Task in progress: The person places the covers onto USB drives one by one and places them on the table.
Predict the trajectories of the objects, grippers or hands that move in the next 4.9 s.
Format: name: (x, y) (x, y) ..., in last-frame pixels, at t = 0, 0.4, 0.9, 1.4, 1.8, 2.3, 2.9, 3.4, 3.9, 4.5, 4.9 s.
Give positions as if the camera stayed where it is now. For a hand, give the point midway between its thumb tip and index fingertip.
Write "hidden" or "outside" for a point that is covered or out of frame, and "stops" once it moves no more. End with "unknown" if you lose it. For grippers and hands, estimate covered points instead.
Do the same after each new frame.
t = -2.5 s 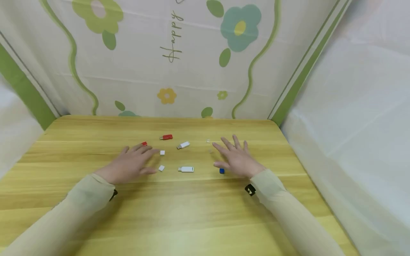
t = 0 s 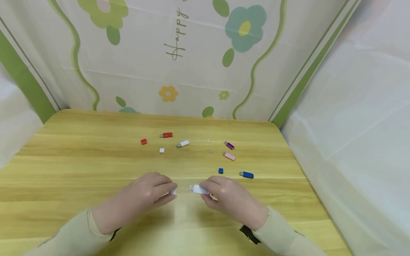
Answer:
wide white USB drive: (200, 189) (193, 196) (191, 196) (191, 193) (191, 192) (190, 193) (188, 193) (182, 193) (175, 189) (169, 174) (168, 166)
white USB cap: (174, 191) (175, 196) (178, 195) (182, 193) (182, 193) (181, 194) (180, 194) (175, 194) (169, 190) (164, 174) (163, 166)
left hand: (174, 193) (174, 198) (178, 198) (181, 195) (181, 194) (180, 196) (179, 197) (177, 198) (169, 195) (165, 178) (162, 171)
right hand: (200, 194) (194, 201) (193, 200) (192, 197) (192, 197) (191, 198) (189, 198) (184, 198) (176, 193) (171, 177) (169, 168)

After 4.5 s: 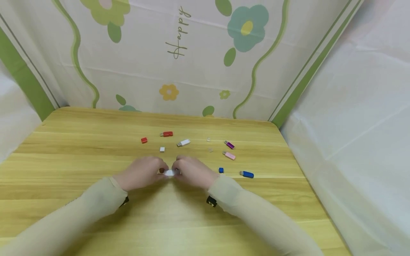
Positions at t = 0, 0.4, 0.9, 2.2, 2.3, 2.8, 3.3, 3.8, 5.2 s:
slim white USB drive: (184, 142) (184, 142) (184, 142) (184, 142) (184, 142) (184, 143) (183, 144) (183, 143) (197, 177)
white USB cap: (162, 149) (162, 149) (162, 149) (162, 149) (162, 149) (162, 149) (161, 150) (163, 150) (167, 182)
left hand: (166, 177) (163, 170) (162, 171) (161, 171) (161, 172) (153, 162) (161, 151) (162, 153) (164, 187)
right hand: (173, 176) (170, 167) (169, 171) (169, 171) (169, 172) (174, 158) (180, 145) (180, 146) (196, 182)

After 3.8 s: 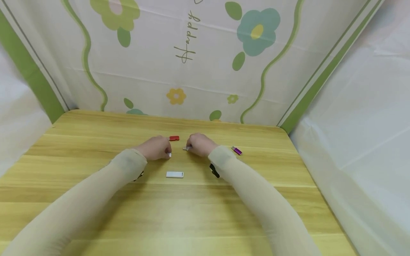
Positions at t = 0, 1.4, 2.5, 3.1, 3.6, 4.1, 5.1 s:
slim white USB drive: (190, 148) (204, 184) (197, 202) stops
white USB cap: (170, 154) (174, 188) (178, 204) (180, 207) (183, 206) (185, 205) (186, 203)
left hand: (169, 157) (170, 194) (175, 208) (178, 209) (182, 210) stops
right hand: (187, 151) (204, 189) (197, 205) (195, 209) (195, 209) (195, 208) (194, 206)

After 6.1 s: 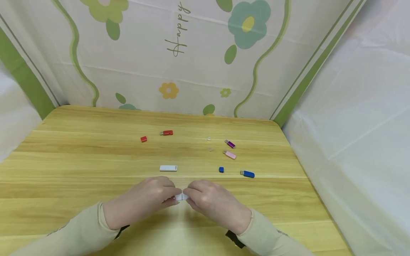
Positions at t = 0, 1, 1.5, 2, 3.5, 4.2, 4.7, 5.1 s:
slim white USB drive: (186, 196) (177, 158) (174, 153) stops
white USB cap: (179, 197) (170, 158) (168, 153) stops
left hand: (178, 202) (169, 163) (166, 156) (165, 154) (163, 152) (161, 153) (144, 139) (142, 143)
right hand: (186, 198) (176, 161) (173, 155) (171, 154) (171, 154) (172, 152) (173, 134) (165, 136)

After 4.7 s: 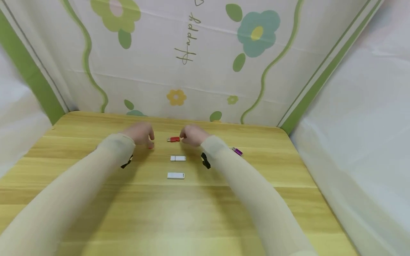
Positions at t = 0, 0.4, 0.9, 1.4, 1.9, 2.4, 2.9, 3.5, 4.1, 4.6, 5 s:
red USB drive: (174, 139) (173, 139) (175, 141) (193, 142) (208, 166) (215, 191) (218, 207) (214, 214) (208, 216) (205, 217) (203, 217)
red USB cap: (151, 146) (151, 145) (153, 145) (153, 148) (167, 170) (179, 196) (188, 213) (192, 219) stops
left hand: (152, 144) (150, 148) (152, 150) (154, 155) (166, 176) (178, 201) (185, 216) (189, 223) (191, 221) stops
right hand: (180, 140) (172, 142) (174, 145) (194, 147) (207, 170) (213, 194) (216, 210) (212, 218) (206, 220) (203, 221) (201, 222)

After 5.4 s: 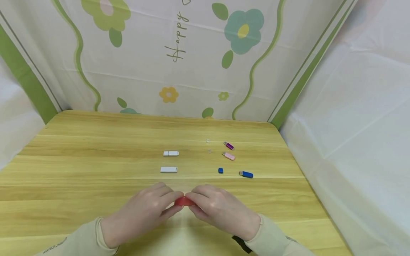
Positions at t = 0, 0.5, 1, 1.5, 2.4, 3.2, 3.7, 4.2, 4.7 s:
red USB drive: (189, 201) (187, 199) (184, 197) (183, 191) (184, 183) (182, 150) (179, 136) (176, 138) (175, 139)
red USB cap: (179, 201) (179, 199) (178, 197) (178, 191) (177, 183) (175, 150) (174, 136) (172, 138) (171, 139)
left hand: (182, 205) (181, 203) (180, 200) (181, 192) (177, 189) (177, 158) (174, 142) (171, 142) (171, 143)
right hand: (187, 205) (184, 204) (183, 201) (184, 194) (183, 187) (180, 154) (177, 140) (175, 141) (174, 142)

